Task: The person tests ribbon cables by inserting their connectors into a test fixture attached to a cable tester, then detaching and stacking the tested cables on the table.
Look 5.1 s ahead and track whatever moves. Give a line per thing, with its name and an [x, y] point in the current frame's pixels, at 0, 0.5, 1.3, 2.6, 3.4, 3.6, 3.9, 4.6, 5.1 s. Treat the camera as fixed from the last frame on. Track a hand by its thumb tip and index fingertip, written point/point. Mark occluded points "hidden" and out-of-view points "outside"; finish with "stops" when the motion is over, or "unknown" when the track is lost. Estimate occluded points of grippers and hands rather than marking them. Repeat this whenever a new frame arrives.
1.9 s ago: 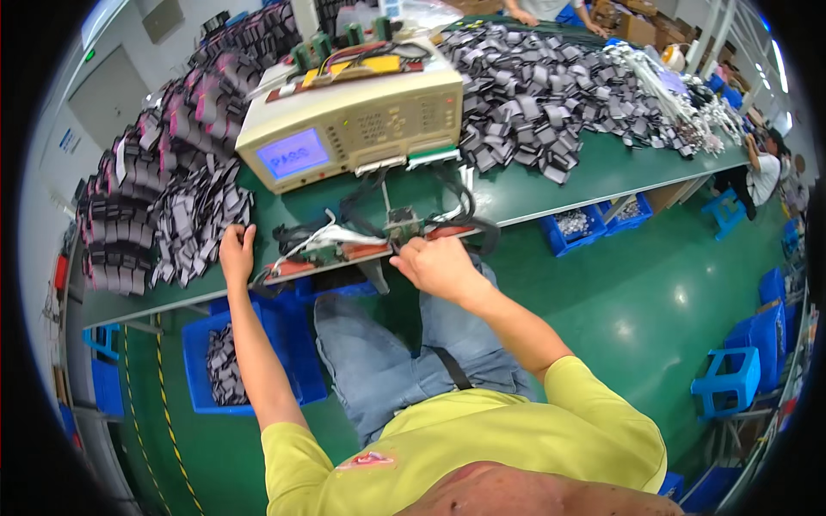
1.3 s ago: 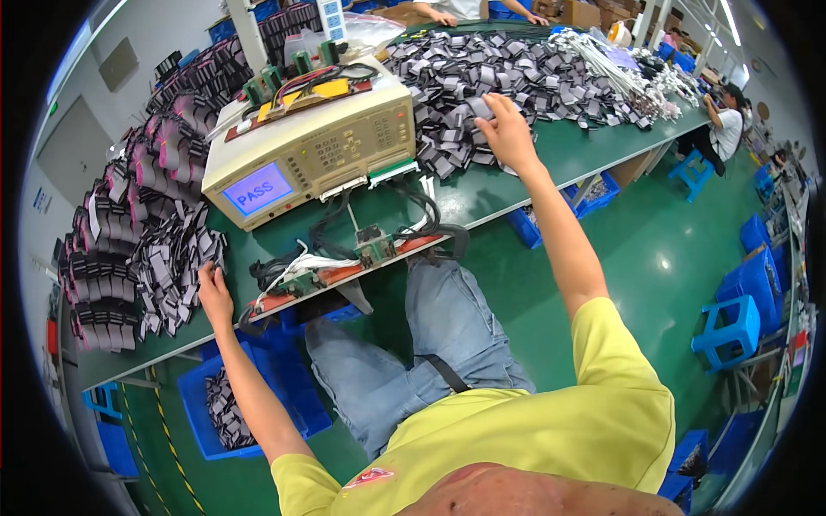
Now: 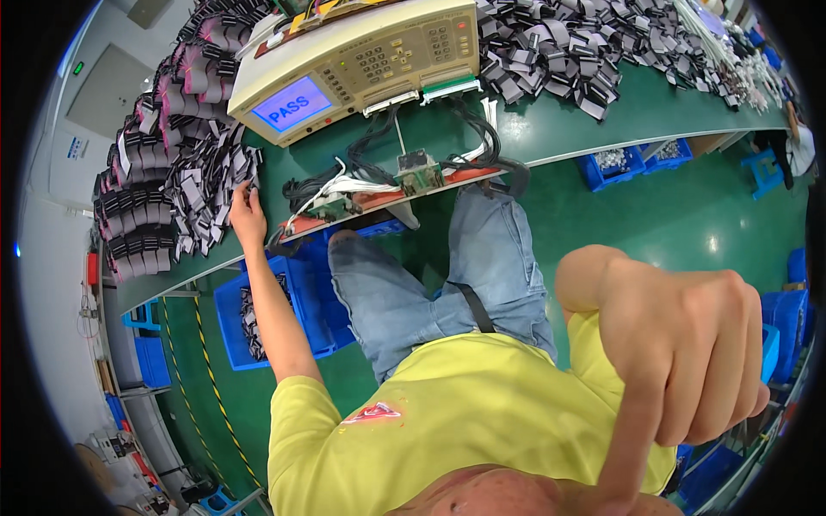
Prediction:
short gray ribbon cable with black connectors: hidden hidden [246, 183] [437, 237] [428, 240] [427, 222] [422, 200] stops
left hand: [252, 189]/[247, 181] [255, 182]/[250, 175] [247, 188]/[242, 182] [427, 257]/[416, 244] [405, 257]/[403, 231] [409, 238]/[402, 222] [404, 217]/[393, 204] stops
right hand: [741, 408]/[691, 403] [696, 229]/[600, 299] [706, 358]/[595, 390] [446, 236]/[455, 226] [450, 242]/[448, 228] [454, 226]/[454, 214] [447, 195]/[454, 181] [445, 190]/[452, 182] [447, 183]/[458, 177]

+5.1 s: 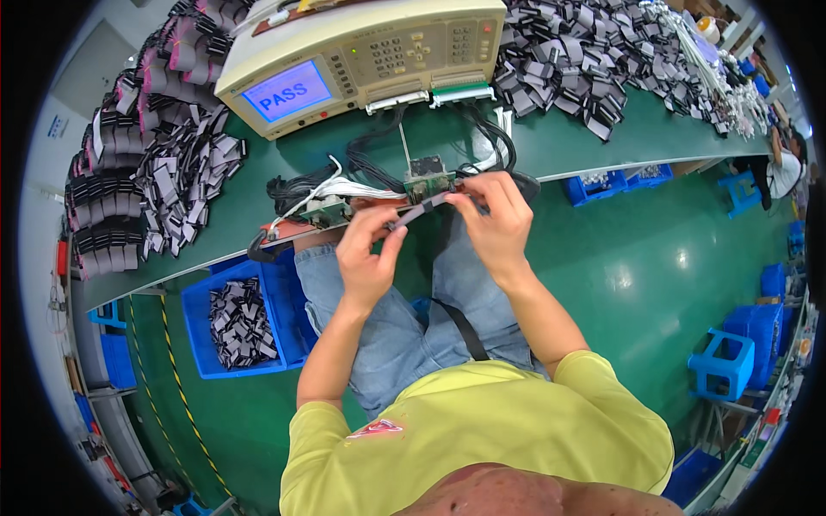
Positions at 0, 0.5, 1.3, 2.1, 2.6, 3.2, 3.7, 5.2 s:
left hand: [404, 233]/[396, 216] [420, 223]/[411, 206] [415, 216]/[406, 199] [415, 218]/[408, 204] [423, 218]/[414, 210] [421, 212]/[413, 208] [301, 201]/[291, 204] [235, 180]/[226, 164]
right hand: [455, 195]/[469, 189] [416, 222]/[428, 211] [415, 211]/[428, 208] [414, 214]/[427, 209] [420, 209]/[433, 206] [421, 203]/[436, 203] [443, 212]/[453, 198] [441, 223]/[444, 208]

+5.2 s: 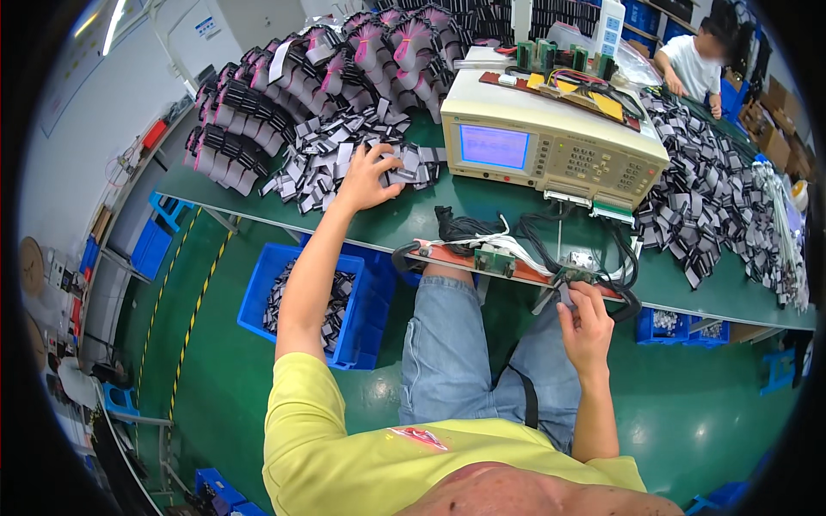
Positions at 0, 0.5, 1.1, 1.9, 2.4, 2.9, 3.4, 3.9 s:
short gray ribbon cable with black connectors: hidden hidden [409, 149] [495, 330] [491, 337] [488, 342] [541, 321] [562, 312]
left hand: [397, 186]/[397, 168] [412, 170]/[405, 149] [405, 169]/[390, 171] [493, 335]/[479, 324] [486, 342]/[471, 332] [487, 347]/[471, 337] [532, 324]/[523, 314] [543, 312]/[537, 302]
right hand: [562, 307]/[572, 296] [561, 308]/[570, 296] [542, 298]/[557, 299] [662, 241]/[679, 219] [595, 378]/[596, 366] [589, 431]/[584, 429] [557, 335]/[565, 309] [574, 325]/[583, 311]

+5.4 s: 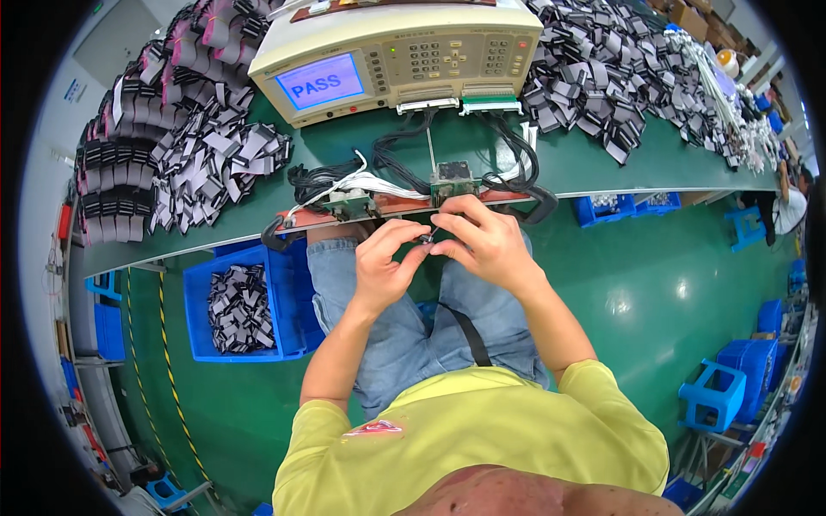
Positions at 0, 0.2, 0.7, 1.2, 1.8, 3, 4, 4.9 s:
short gray ribbon cable with black connectors: [429, 236] [440, 220] [438, 210] [443, 212] [450, 215] [443, 207] [589, 85] hidden
short gray ribbon cable with black connectors: hidden hidden hidden hidden hidden [307, 156] [275, 148] [461, 244]
left hand: [427, 245]/[423, 227] [439, 229]/[432, 215] [437, 216]/[429, 209] [433, 210]/[426, 209] [257, 177]/[255, 165] [316, 169]/[299, 172] [290, 163]/[277, 172] [430, 255]/[437, 224]
right hand: [436, 246]/[445, 223] [440, 232]/[450, 220] [438, 208]/[449, 211] [436, 202]/[452, 205] [453, 222]/[466, 209] [441, 223]/[461, 225] [586, 99]/[603, 74] [477, 250]/[473, 240]

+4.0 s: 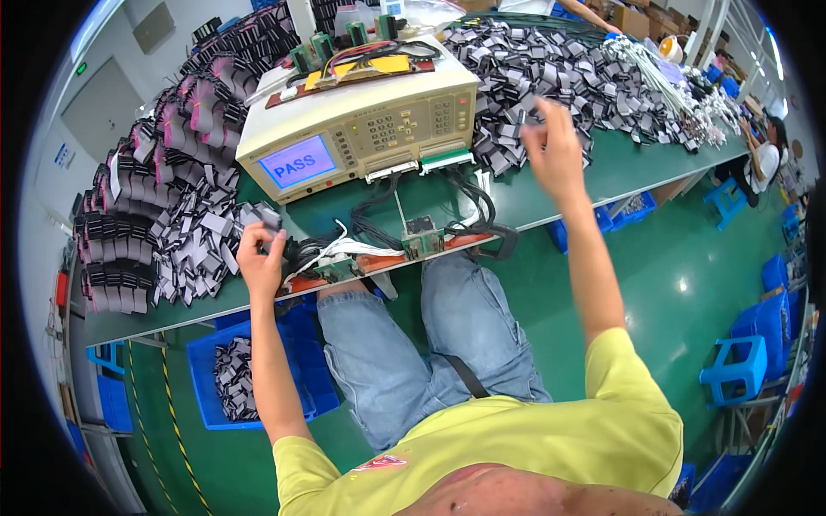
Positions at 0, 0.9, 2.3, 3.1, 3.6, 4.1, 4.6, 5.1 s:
short gray ribbon cable with black connectors: [266, 221] [439, 286] [431, 285] [430, 282] [423, 260] [420, 256] [419, 254] [422, 276]
left hand: [280, 234]/[270, 243] [413, 299]/[415, 272] [411, 298]/[403, 283] [408, 296]/[396, 280] [400, 276]/[390, 262] [402, 275]/[389, 260] [403, 274]/[392, 261] [421, 283]/[412, 268]
right hand: [526, 134]/[537, 108] [453, 289]/[449, 281] [451, 291]/[458, 277] [451, 286]/[455, 267] [447, 260]/[455, 243] [445, 254]/[453, 241] [444, 247]/[454, 237] [419, 289]/[422, 271]

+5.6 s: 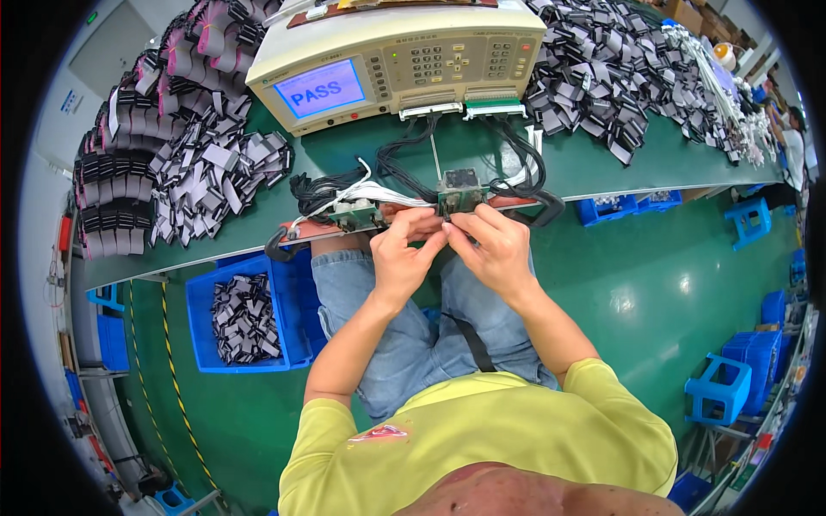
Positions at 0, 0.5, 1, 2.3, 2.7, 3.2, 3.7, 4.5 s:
short gray ribbon cable with black connectors: [445, 221] [444, 219] [444, 219] [459, 219] [455, 220] [450, 212] [510, 246] hidden
short gray ribbon cable with black connectors: hidden hidden hidden [246, 149] [289, 175] [288, 173] [275, 181] [376, 241]
left hand: [445, 230]/[433, 211] [444, 228]/[435, 221] [446, 229]/[436, 224] [254, 154]/[248, 148] [286, 171]/[280, 170] [284, 170]/[278, 170] [275, 175]/[270, 173] [359, 238]/[344, 236]
right hand: [449, 227]/[455, 220] [449, 225]/[455, 215] [449, 225]/[456, 217] [464, 229]/[472, 215] [450, 231]/[464, 215] [451, 224]/[467, 222] [513, 255]/[532, 261] [461, 255]/[459, 227]

